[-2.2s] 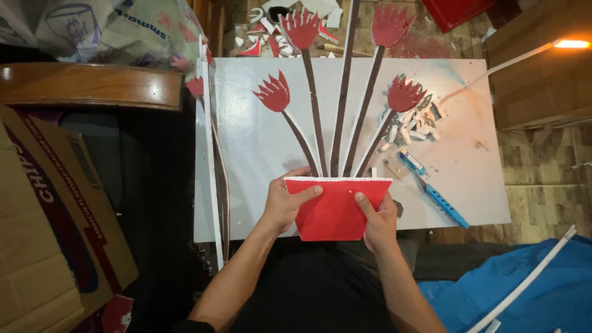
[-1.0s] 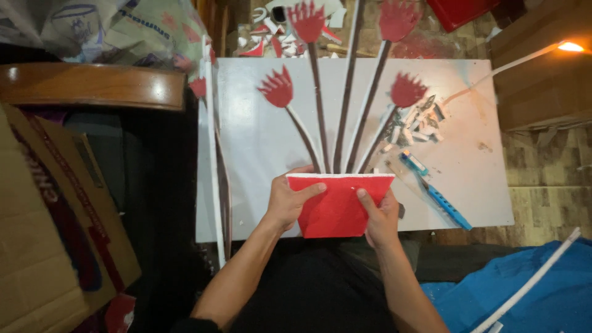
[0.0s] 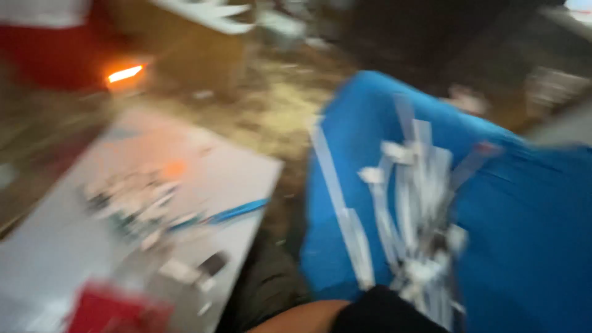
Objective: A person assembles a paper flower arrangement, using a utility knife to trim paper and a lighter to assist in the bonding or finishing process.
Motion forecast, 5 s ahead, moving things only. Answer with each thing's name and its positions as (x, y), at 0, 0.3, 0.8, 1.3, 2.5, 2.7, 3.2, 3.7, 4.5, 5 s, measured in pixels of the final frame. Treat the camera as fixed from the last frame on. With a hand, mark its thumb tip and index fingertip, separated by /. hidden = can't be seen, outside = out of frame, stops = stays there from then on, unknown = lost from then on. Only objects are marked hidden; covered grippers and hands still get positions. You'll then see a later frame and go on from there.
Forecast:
red foam flower pot with five tulips: (118, 310) (250, 224) (308, 223) (305, 224) (300, 193) (302, 192) (300, 198) (296, 203) stops
translucent glue stick: (385, 214) (385, 214) (385, 214) (385, 214) (385, 214) (385, 214) (385, 214) (385, 214) (391, 220) (523, 133)
left hand: (164, 270)/(152, 259) (233, 223)/(225, 211) (294, 220)/(288, 201) (291, 217)/(286, 205) (290, 196)/(277, 183) (295, 205)/(275, 176) (306, 211)/(311, 192) (301, 220)/(307, 201) (302, 263)/(306, 207) (307, 267)/(306, 202)
right hand: (140, 332)/(129, 320) (251, 271)/(259, 233) (305, 256)/(333, 227) (303, 256)/(330, 227) (286, 240)/(294, 221) (289, 237)/(303, 220) (320, 233)/(325, 211) (306, 239)/(323, 218) (387, 224)/(391, 223) (525, 149)/(521, 149)

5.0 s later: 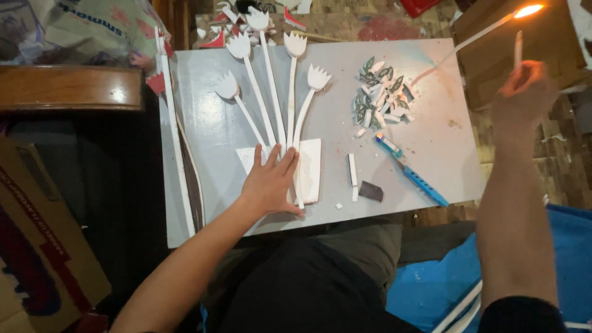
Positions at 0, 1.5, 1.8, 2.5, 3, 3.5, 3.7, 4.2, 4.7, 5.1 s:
blue utility knife: (424, 185) (424, 185) (424, 185) (424, 185) (424, 185) (424, 185) (424, 185) (417, 182) (368, 185) (324, 183)
translucent glue stick: (518, 54) (535, 38) (473, 75) (310, 171) (304, 178) (383, 187) (389, 190) (378, 199) stops
left hand: (304, 218)/(296, 153) (304, 214)/(296, 160) (304, 213)/(295, 159) (308, 206)/(294, 162) (301, 213)/(295, 164) (297, 218)/(293, 172) (299, 222)/(294, 172) (293, 172)/(293, 167) (296, 173)/(293, 163) (299, 176)/(294, 163)
right hand: (521, 69)/(517, 69) (538, 50)/(535, 43) (460, 92)/(455, 96) (311, 176)/(312, 172) (305, 187)/(308, 183) (383, 187)/(383, 180) (390, 185)/(390, 178) (413, 182)/(421, 172) (379, 190)/(371, 180) (335, 188)/(326, 179)

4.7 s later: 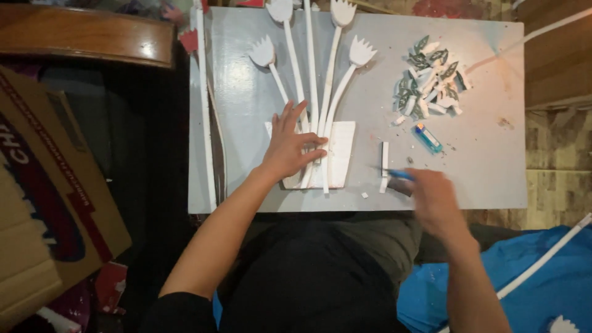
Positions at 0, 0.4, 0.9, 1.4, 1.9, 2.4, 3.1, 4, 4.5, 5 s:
blue utility knife: (407, 176) (361, 168) (358, 164) (356, 161) (355, 161) (378, 162) (407, 184) (337, 167) (336, 165) (483, 161)
right hand: (414, 182)/(406, 171) (366, 174)/(358, 163) (365, 173)/(357, 163) (361, 167)/(354, 161) (363, 168)/(355, 162) (380, 174)/(377, 161) (396, 191)/(406, 184) (341, 177)/(341, 166) (338, 172)/(336, 165) (480, 168)/(486, 156)

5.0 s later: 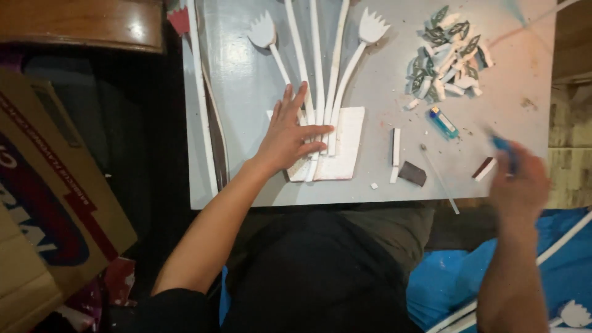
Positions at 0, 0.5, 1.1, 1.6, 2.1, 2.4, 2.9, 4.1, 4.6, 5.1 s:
red foam flower pot with five tulips: (320, 119) (320, 119) (351, 113) (345, 101) (337, 132) (337, 137) (307, 138) (328, 140) stops
blue utility knife: (506, 151) (517, 144) (525, 167) stops
short white foam stem offcut: (311, 171) (311, 171) (327, 171) (325, 192) hidden hidden hidden (418, 160) stops
left hand: (323, 146)/(331, 132) (304, 138)/(278, 111) (324, 145)/(304, 117) (327, 171)/(333, 143) (324, 164)/(317, 151) (328, 165)/(318, 154) (304, 166)/(292, 157) (311, 165)/(314, 153) (315, 166)/(313, 154) (315, 156)/(304, 139)
right hand: (501, 156)/(507, 144) (499, 147)/(505, 142) (373, 167)/(397, 156) (318, 185)/(325, 176) (366, 158)/(371, 130) (354, 156)/(356, 140) (337, 190)/(346, 167) (417, 163)/(431, 150) (349, 163)/(347, 154) (349, 163)/(345, 152)

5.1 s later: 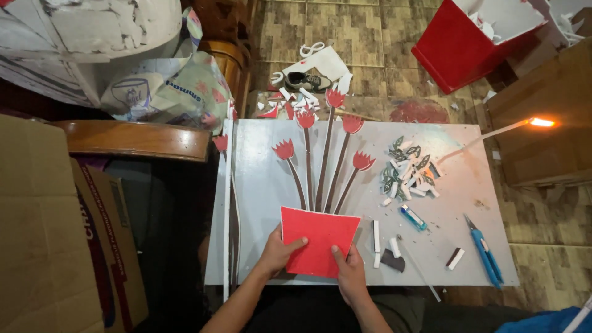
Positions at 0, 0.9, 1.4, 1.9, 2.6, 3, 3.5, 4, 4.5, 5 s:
red foam flower pot with five tulips: (319, 225) (321, 223) (319, 227) (325, 221) (320, 210) (319, 217) (321, 219) (323, 241) stops
left hand: (308, 237)/(301, 224) (307, 236)/(301, 223) (304, 243)/(299, 226) (312, 236)/(302, 222) (317, 226)/(308, 218) (311, 233)/(298, 221) (297, 235)/(282, 208) (300, 260)/(282, 231) (282, 199)/(280, 189) (279, 201)/(282, 210)
right hand: (335, 243)/(333, 235) (377, 267)/(361, 257) unknown

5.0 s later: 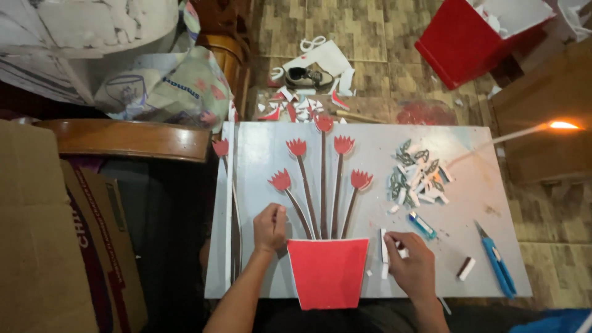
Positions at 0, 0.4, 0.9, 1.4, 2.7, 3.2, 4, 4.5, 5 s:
green and white foam leaf: hidden hidden hidden (427, 158) (407, 137) (409, 142) (401, 144) (401, 144) hidden
green and white foam leaf: hidden hidden hidden hidden hidden hidden (420, 154) (420, 154) (400, 145)
right hand: (388, 240)/(386, 237) (393, 243)/(391, 237) (401, 222)/(400, 216) (426, 158)/(425, 153) (408, 139)/(402, 137) (415, 147)/(400, 135) (407, 181)/(420, 182) (427, 175)/(422, 161) (397, 148)/(394, 138)

